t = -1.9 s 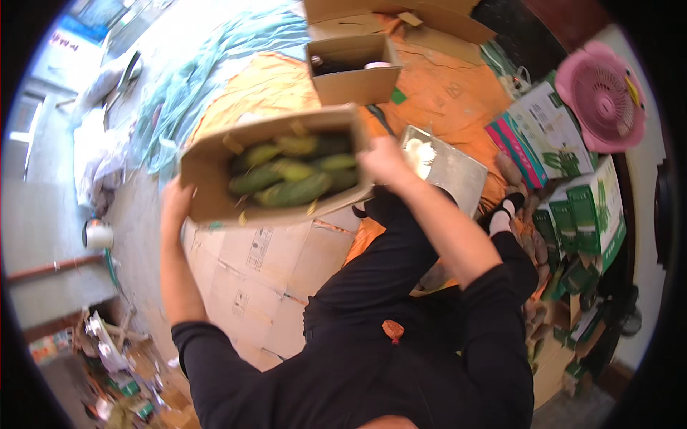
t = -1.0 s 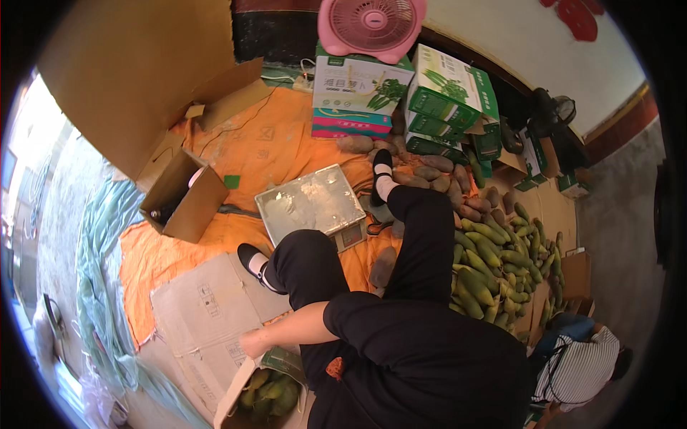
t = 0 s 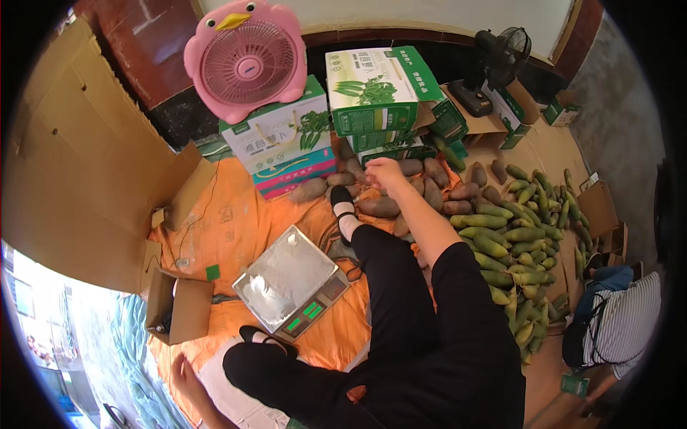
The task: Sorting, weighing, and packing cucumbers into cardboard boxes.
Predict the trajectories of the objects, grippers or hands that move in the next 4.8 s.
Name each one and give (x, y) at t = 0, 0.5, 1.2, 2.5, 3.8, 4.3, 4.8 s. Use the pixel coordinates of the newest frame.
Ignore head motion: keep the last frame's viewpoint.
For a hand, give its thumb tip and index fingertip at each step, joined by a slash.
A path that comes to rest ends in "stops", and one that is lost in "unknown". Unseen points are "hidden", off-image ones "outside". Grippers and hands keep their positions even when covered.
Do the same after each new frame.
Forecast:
green and white carton with yellow handles: (380, 91) (383, 87) (383, 103) (239, 298) (273, 285) (271, 293) (277, 286)
left hand: (185, 364)/(183, 358) (235, 311)/(234, 305) (237, 314)/(235, 308) (178, 334)/(182, 331) (215, 325)/(193, 301) (207, 325)/(187, 304) (210, 320)/(189, 300)
right hand: (366, 169)/(365, 165) (401, 131)/(402, 125) (408, 134)/(410, 129) (328, 237)/(321, 237) (387, 215)/(383, 210) (460, 278)/(462, 265) (459, 283)/(462, 261)

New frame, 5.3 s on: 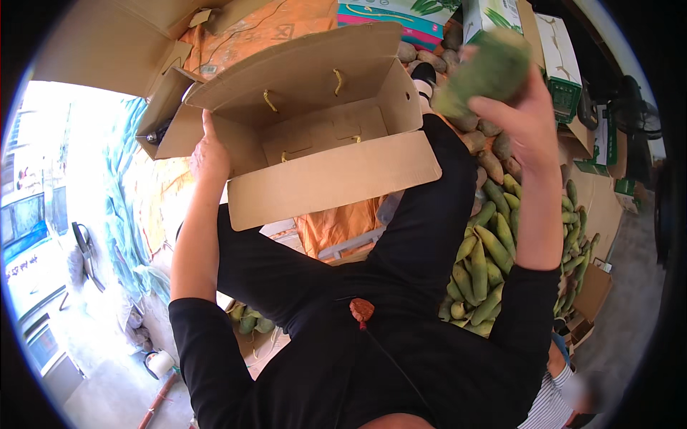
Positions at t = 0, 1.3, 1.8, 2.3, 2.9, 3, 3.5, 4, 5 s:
dark green cucumber: (482, 75) (296, 154) stops
light green cucumber: hidden (487, 264) (487, 264) (487, 215) (369, 68) (334, 94) (349, 139) stops
tapered green cucumber: hidden hidden hidden hidden hidden hidden hidden (472, 225) (489, 218)
right hand: (475, 105)/(482, 45) (489, 139)/(490, 128) (477, 262)/(484, 257) (476, 235)/(486, 224) (385, 100)/(375, 56) (352, 115)/(335, 81) (401, 100)/(390, 77) (488, 215)/(492, 204) (490, 218)/(498, 200)

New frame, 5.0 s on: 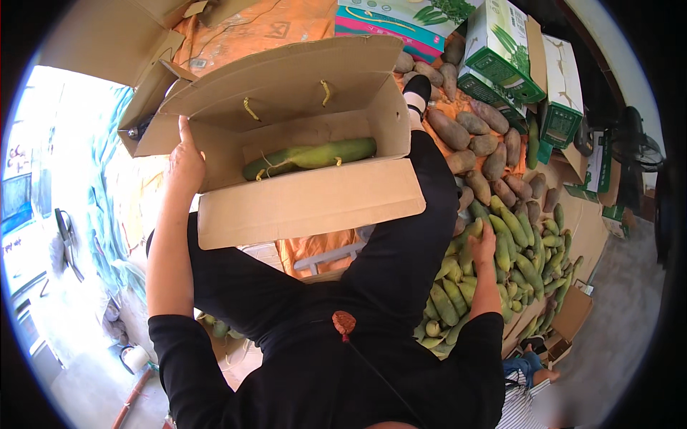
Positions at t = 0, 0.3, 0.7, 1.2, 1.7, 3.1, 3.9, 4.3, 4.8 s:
tapered green cucumber: (471, 238) (497, 177) (389, 70) (304, 136) (317, 120) stops
plump pale green cucumber: hidden hidden hidden hidden hidden (466, 238) (353, 110) (280, 139) (292, 140)
right hand: (472, 239)/(482, 222) (506, 184)/(524, 161) (390, 89)/(390, 32) (306, 138)/(297, 127) (470, 112)/(470, 96) (440, 248)/(451, 240) (356, 118)/(364, 76) (290, 131)/(292, 111) (478, 146)/(478, 136)

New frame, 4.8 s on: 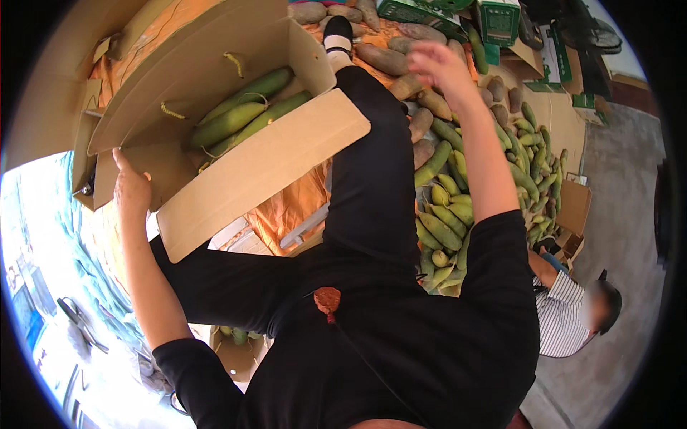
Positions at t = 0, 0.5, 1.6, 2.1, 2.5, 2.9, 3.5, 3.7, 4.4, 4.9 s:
long green cucumber: (433, 163) (433, 163) (448, 153) (384, 39) (284, 79) (246, 93) stops
green cucumber with thin tail: hidden hidden hidden hidden hidden hidden (418, 230) (418, 230) (429, 225) (438, 177)
right hand: (412, 58)/(409, 50) (418, 180)/(420, 180) (456, 167)/(450, 170) (448, 55)/(429, 29) (265, 69)/(272, 64) (304, 49)/(302, 46) (417, 198)/(421, 196) (417, 217)/(420, 209) (428, 221)/(426, 215) (443, 175)/(445, 159)

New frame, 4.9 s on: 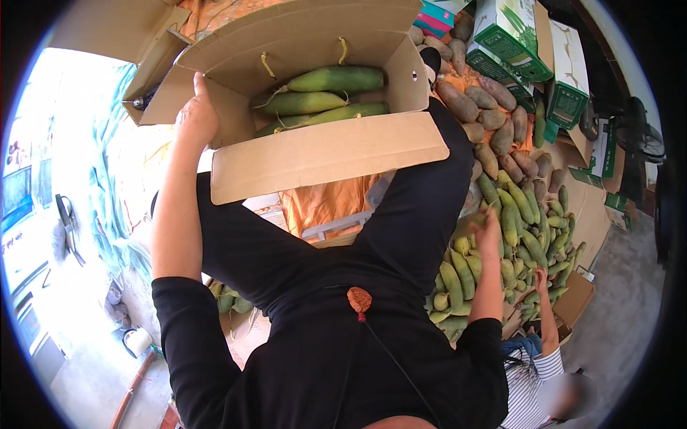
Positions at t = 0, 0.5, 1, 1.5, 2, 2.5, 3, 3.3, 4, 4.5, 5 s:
green and white carton with yellow handles: (312, 102) (314, 100) (311, 102) (305, 103) (299, 105) (302, 105) (312, 100) (314, 98) (311, 104) (308, 106) (292, 110)
green cucumber with thin tail: (470, 225) (465, 73) (279, 119) stops
light green cucumber with thin tail: hidden hidden hidden (439, 275) (439, 275) (440, 270) (488, 205) (528, 120) (325, 103) (333, 108) (333, 108)
right hand: (475, 225)/(481, 212) (501, 94)/(516, 69) (330, 86)/(333, 74) (488, 148)/(486, 145) (438, 250)/(441, 246) (442, 269)/(441, 261) (485, 209)/(494, 190) (539, 123)/(566, 96) (347, 86)/(343, 63) (472, 168)/(477, 157) (421, 251)/(423, 247)

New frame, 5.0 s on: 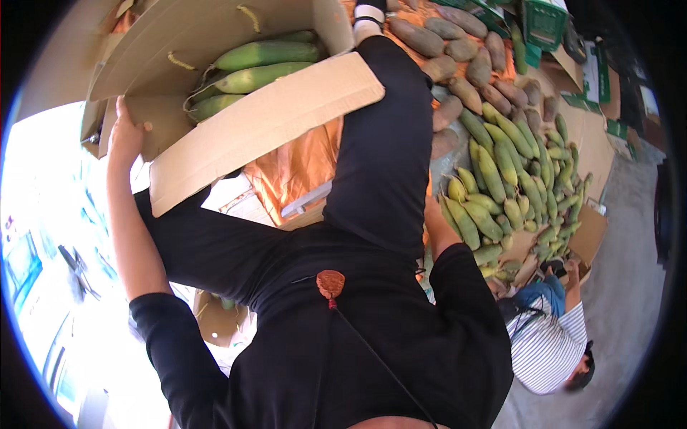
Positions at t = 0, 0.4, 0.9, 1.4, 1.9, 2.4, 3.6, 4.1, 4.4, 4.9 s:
green and white carton with yellow handles: (238, 88) (245, 85) (255, 75) (256, 67) (256, 65) (253, 68) (253, 69) (246, 70) stops
curved green cucumber with thin tail: hidden hidden (443, 223) (508, 85) (253, 7) (217, 68) stops
left hand: (145, 116)/(127, 89) (146, 120)/(122, 95) (152, 112)/(129, 85) (152, 111)/(134, 82) (157, 108)/(135, 81) (151, 112)/(134, 80) (150, 108)/(133, 84) (123, 123)/(107, 125) (124, 131)/(136, 128) (146, 117)/(160, 110)
right hand: (419, 207)/(420, 202) (418, 209)/(418, 205) (433, 193)/(439, 191) (526, 94)/(542, 77) outside outside (459, 82)/(457, 77) (363, 4)/(365, 1) (356, 7)/(355, 6) (353, 7)/(353, 3)

